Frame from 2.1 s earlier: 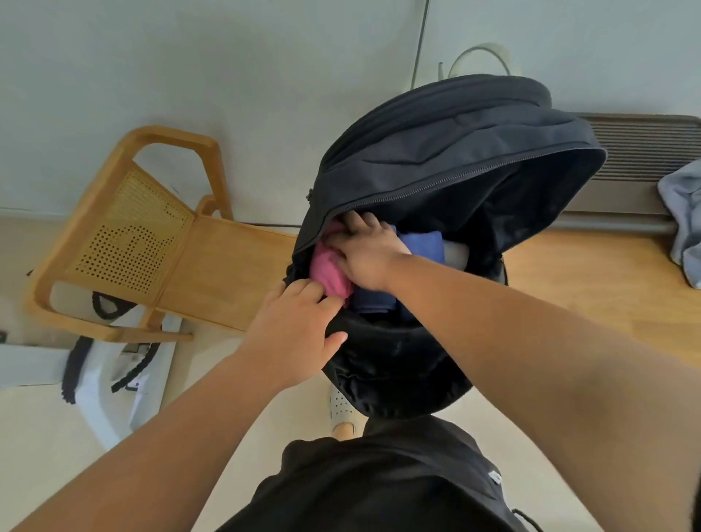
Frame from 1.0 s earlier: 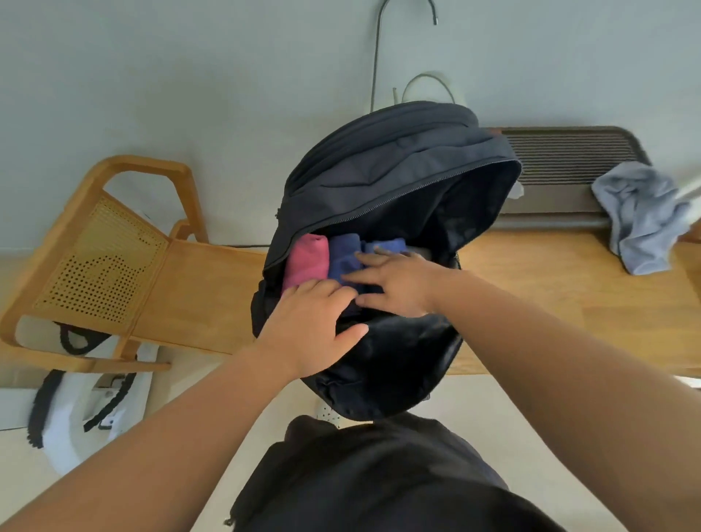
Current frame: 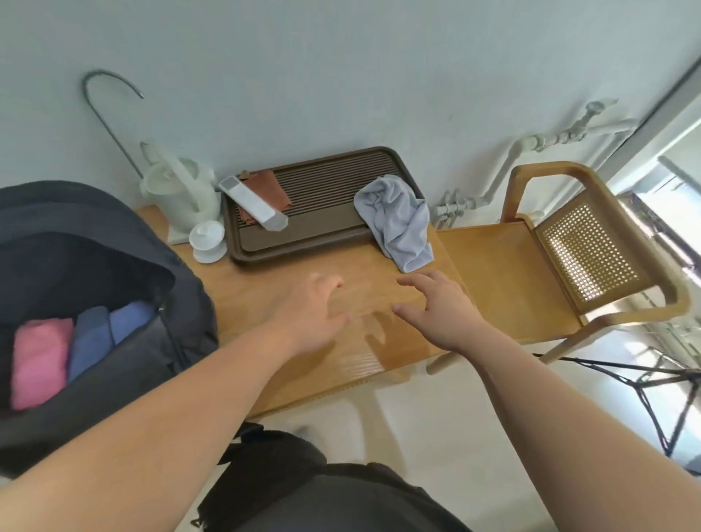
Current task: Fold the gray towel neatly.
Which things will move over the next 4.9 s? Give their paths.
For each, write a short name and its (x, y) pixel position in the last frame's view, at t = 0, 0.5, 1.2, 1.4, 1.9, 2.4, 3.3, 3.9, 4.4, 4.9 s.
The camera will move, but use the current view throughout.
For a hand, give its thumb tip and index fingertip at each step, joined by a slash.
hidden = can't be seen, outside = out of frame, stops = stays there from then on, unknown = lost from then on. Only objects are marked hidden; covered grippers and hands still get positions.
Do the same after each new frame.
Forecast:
gray towel: (395, 220) (395, 220) (410, 203) (426, 206) (429, 259) (372, 293) (385, 335) (389, 315) (378, 309) (370, 306)
left hand: (353, 309)/(343, 280) (400, 229)/(388, 236) (410, 199)/(408, 206) (428, 183)/(435, 177) (390, 197)/(399, 197) (306, 273)/(325, 263) (326, 308)/(320, 317) (318, 272)/(315, 281) (311, 307)/(286, 302) (296, 353)/(298, 374)
right hand: (392, 304)/(398, 278) (428, 247)/(429, 232) (451, 218)/(439, 198) (447, 181)/(427, 149) (448, 214)/(460, 209) (469, 273)/(458, 266) (446, 283)/(453, 287) (430, 235)/(426, 235) (394, 320)/(385, 274) (369, 335)/(362, 311)

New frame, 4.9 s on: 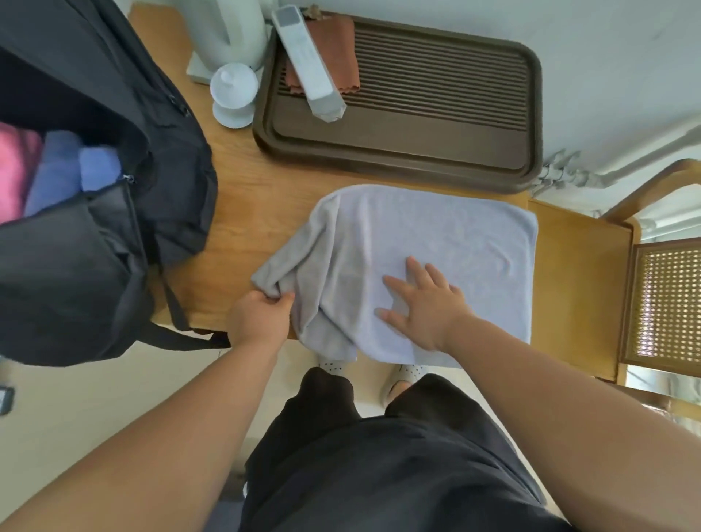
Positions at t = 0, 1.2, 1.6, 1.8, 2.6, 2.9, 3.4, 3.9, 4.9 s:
gray towel: (400, 269) (403, 279) (390, 282) (374, 283) (339, 286) (376, 279) (420, 277) (439, 276) (427, 274)
left hand: (291, 288)/(284, 312) (329, 252)/(318, 263) (307, 287)/(299, 302) (295, 293)/(292, 303) (233, 289)/(214, 306) (292, 321)/(283, 321) (378, 330)/(374, 321) (387, 332)/(386, 321) (399, 321)/(367, 260)
right hand: (382, 308)/(388, 272) (318, 228)/(327, 236) (337, 200)/(332, 197) (325, 167)/(319, 174) (293, 171)/(289, 173) (344, 177)/(334, 181) (413, 211)/(403, 212) (426, 178)/(416, 185) (396, 301)/(421, 227)

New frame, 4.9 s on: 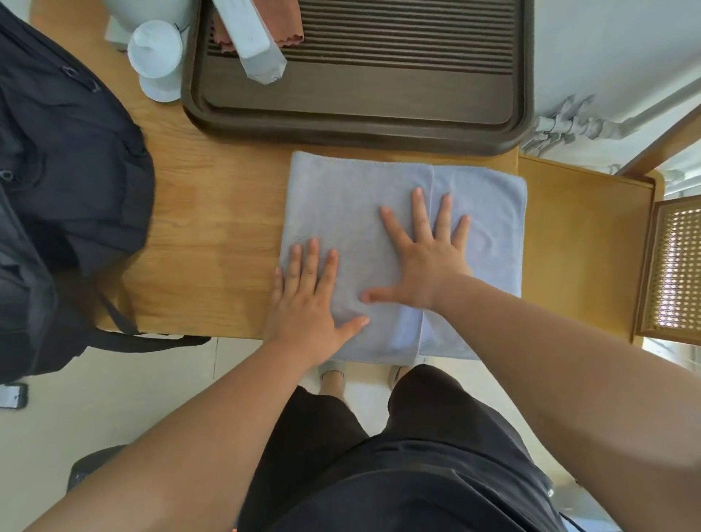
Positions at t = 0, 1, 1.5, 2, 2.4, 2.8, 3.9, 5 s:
gray towel: (396, 259) (285, 250) (284, 252) (305, 256) (320, 246) (343, 248) (338, 253) (327, 272)
left hand: (366, 313)/(326, 246) (317, 327)/(287, 324) (274, 335)/(268, 342) (331, 332)/(322, 336) (365, 332)/(365, 336) (360, 329)/(351, 335) (326, 327)/(307, 259) (283, 197)/(282, 159)
right hand: (361, 292)/(389, 203) (337, 240)/(352, 201) (291, 202)/(304, 178) (384, 144)/(401, 176) (388, 194)/(390, 195) (421, 143)/(405, 147) (387, 304)/(377, 216) (394, 208)/(392, 176)

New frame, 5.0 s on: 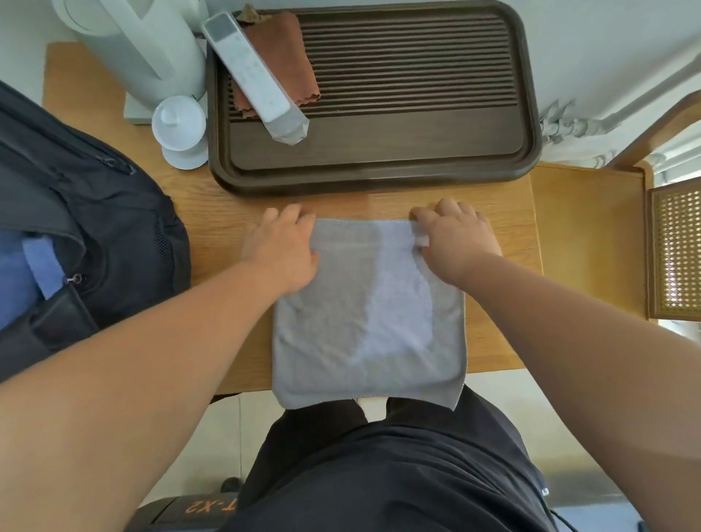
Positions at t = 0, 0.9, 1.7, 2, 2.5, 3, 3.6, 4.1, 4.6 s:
gray towel: (369, 312) (382, 259) (385, 296) (385, 297) (383, 295) (379, 298) (378, 298) (385, 304) (462, 291)
left hand: (318, 247)/(311, 209) (287, 187)/(293, 189) (289, 362)/(305, 361) (309, 364)/(306, 358) (366, 317)/(337, 265) (351, 324)/(335, 272) (300, 290)/(293, 291) (317, 301)/(315, 283) (461, 278)/(462, 252)
right hand: (425, 242)/(418, 212) (463, 187)/(460, 190) (480, 317)/(461, 312) (461, 342)/(460, 329) (383, 295)/(395, 245) (383, 297)/(398, 248) (346, 302)/(371, 253) (369, 301)/(379, 256) (487, 302)/(494, 232)

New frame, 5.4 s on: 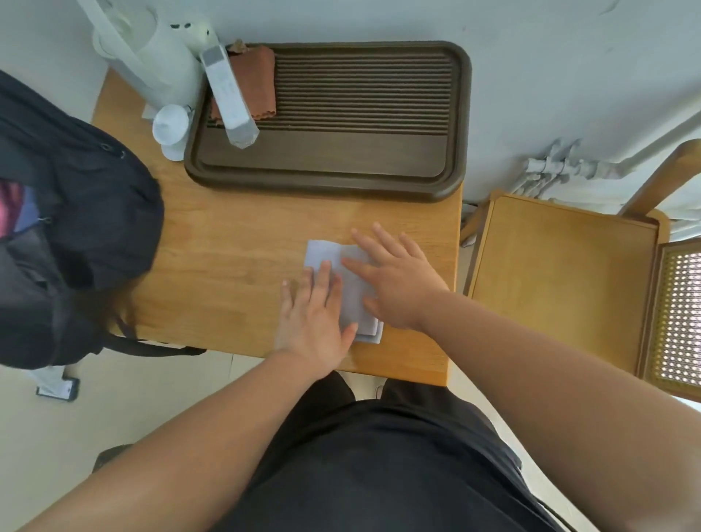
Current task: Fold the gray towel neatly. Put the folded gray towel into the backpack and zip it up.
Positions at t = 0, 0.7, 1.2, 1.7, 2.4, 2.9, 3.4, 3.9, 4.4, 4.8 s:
gray towel: (346, 290) (349, 278) (351, 287) (354, 263) (344, 276) (359, 296) (278, 225) outside outside outside
black backpack: (66, 225) (66, 225) (66, 225) (66, 225) (66, 225) (66, 225) (66, 225) (66, 225) (66, 225) (15, 225)
left hand: (353, 320)/(334, 270) (324, 289)/(310, 264) (345, 271)/(347, 237) (340, 272)/(343, 226) (346, 290)/(344, 264) (350, 306)/(333, 289) (271, 262)/(264, 218) outside outside outside
right hand: (361, 294)/(342, 250) (366, 280)/(386, 242) (369, 303)/(377, 244) (389, 259)/(377, 241) (357, 260)/(361, 226) (365, 304)/(372, 274) (291, 205)/(296, 183) outside outside outside

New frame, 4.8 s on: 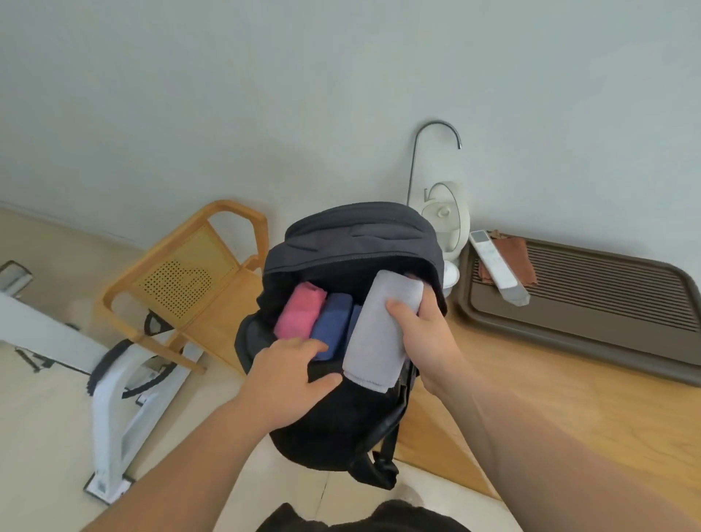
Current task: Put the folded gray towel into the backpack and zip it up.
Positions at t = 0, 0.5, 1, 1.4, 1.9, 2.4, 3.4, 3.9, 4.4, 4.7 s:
gray towel: (381, 330) (386, 349) (392, 299) (392, 305) (367, 343) (356, 339) (375, 345) (383, 342) (375, 351) (375, 351)
black backpack: (342, 327) (340, 324) (331, 323) (325, 324) (329, 330) (329, 330) (329, 330) (329, 330) (314, 333) (320, 330)
left hand: (341, 368)/(328, 340) (326, 395)/(347, 347) (305, 384)/(350, 368) (299, 409)/(338, 386) (330, 389)/(357, 371) (318, 393)/(343, 363) (321, 394)/(349, 360) (320, 386)/(345, 349) (336, 414)/(337, 389) (337, 384)/(337, 387)
right hand: (391, 296)/(404, 276) (394, 320)/(411, 312) (396, 271)/(407, 251) (399, 265)/(417, 242) (371, 344)/(364, 340) (354, 350)/(364, 329) (367, 382)/(385, 353) (364, 386)/(380, 338) (397, 375)/(395, 380) (404, 374)/(387, 369)

